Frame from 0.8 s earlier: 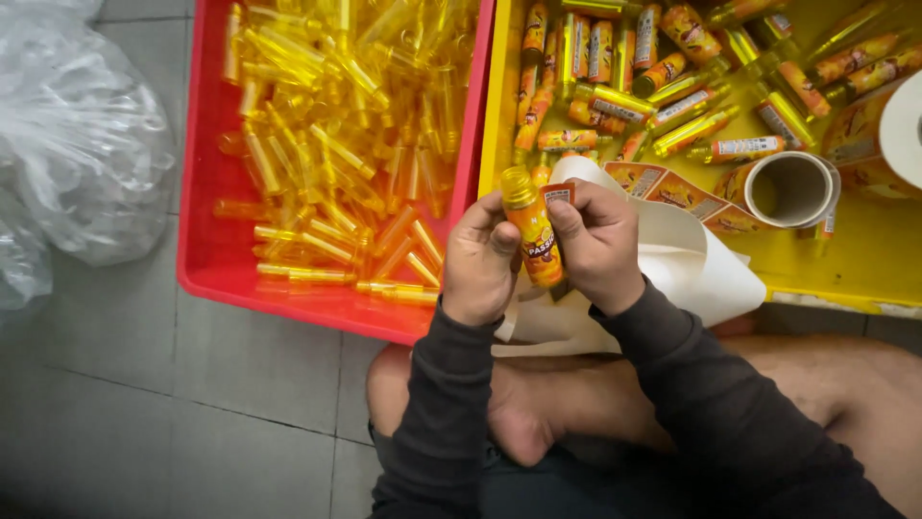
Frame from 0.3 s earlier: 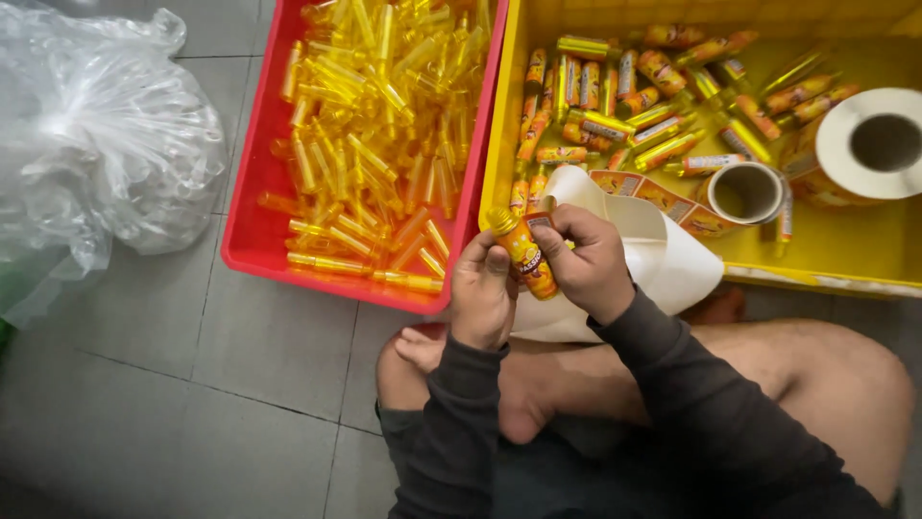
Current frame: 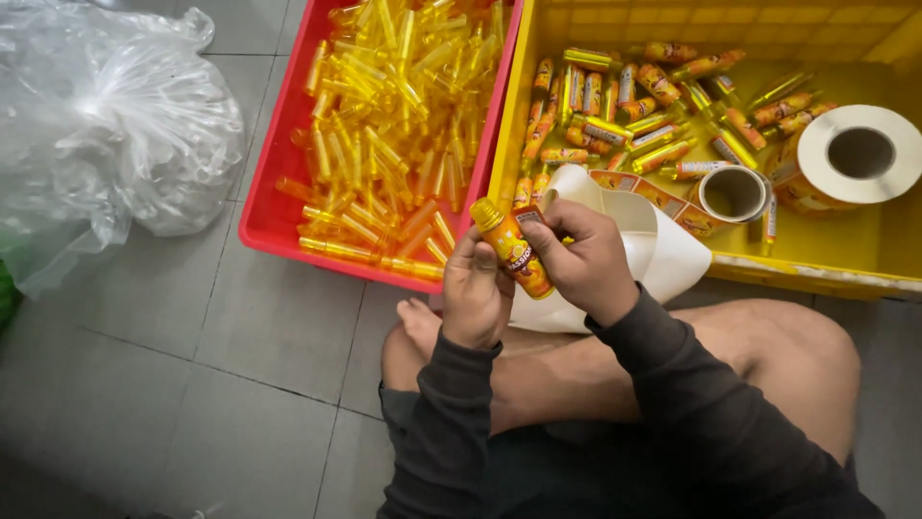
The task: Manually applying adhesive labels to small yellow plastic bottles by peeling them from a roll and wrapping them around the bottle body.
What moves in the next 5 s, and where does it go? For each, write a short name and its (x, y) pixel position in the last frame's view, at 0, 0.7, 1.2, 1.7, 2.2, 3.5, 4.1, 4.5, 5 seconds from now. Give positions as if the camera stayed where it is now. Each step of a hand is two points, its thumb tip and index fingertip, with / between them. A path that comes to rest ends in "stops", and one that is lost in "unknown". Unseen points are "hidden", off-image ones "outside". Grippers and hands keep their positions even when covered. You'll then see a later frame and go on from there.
yellow plastic bottle with orange label: (511, 249) (562, 191) (558, 185) (554, 185) (555, 189) (500, 191) (553, 149) (713, 145) (713, 145)
strip of orange labels on white backing paper: (638, 234) (638, 234) (638, 234) (638, 234) (638, 234) (638, 234) (638, 234) (625, 206) (626, 208)
left hand: (480, 249)/(497, 218) (537, 188)/(543, 175) (563, 202)/(551, 173) (555, 197)/(546, 168) (549, 199)/(546, 172) (461, 163)/(491, 172) (553, 194)/(526, 153) (552, 182)/(541, 159) (579, 207)/(573, 200)
right hand: (529, 224)/(542, 247) (584, 173)/(592, 195) (569, 169)/(583, 187) (561, 178)/(571, 185) (559, 184)/(574, 189) (522, 220)/(528, 197) (582, 180)/(585, 158) (638, 191)/(677, 168) (624, 179)/(626, 214)

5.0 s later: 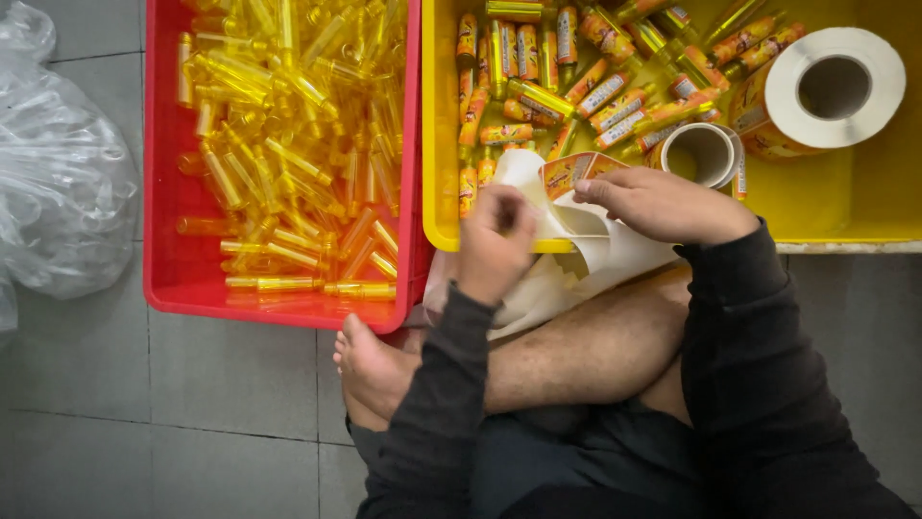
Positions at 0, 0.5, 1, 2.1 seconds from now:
strip of orange labels on white backing paper: (583, 209) (571, 221) (521, 245) (532, 248)
left hand: (529, 208)/(522, 201) (583, 264)/(569, 245) (469, 277)/(493, 260) (522, 247)/(525, 238)
right hand: (577, 176)/(585, 205) (591, 179)/(581, 179) (560, 201)/(567, 177) (522, 242)/(526, 222)

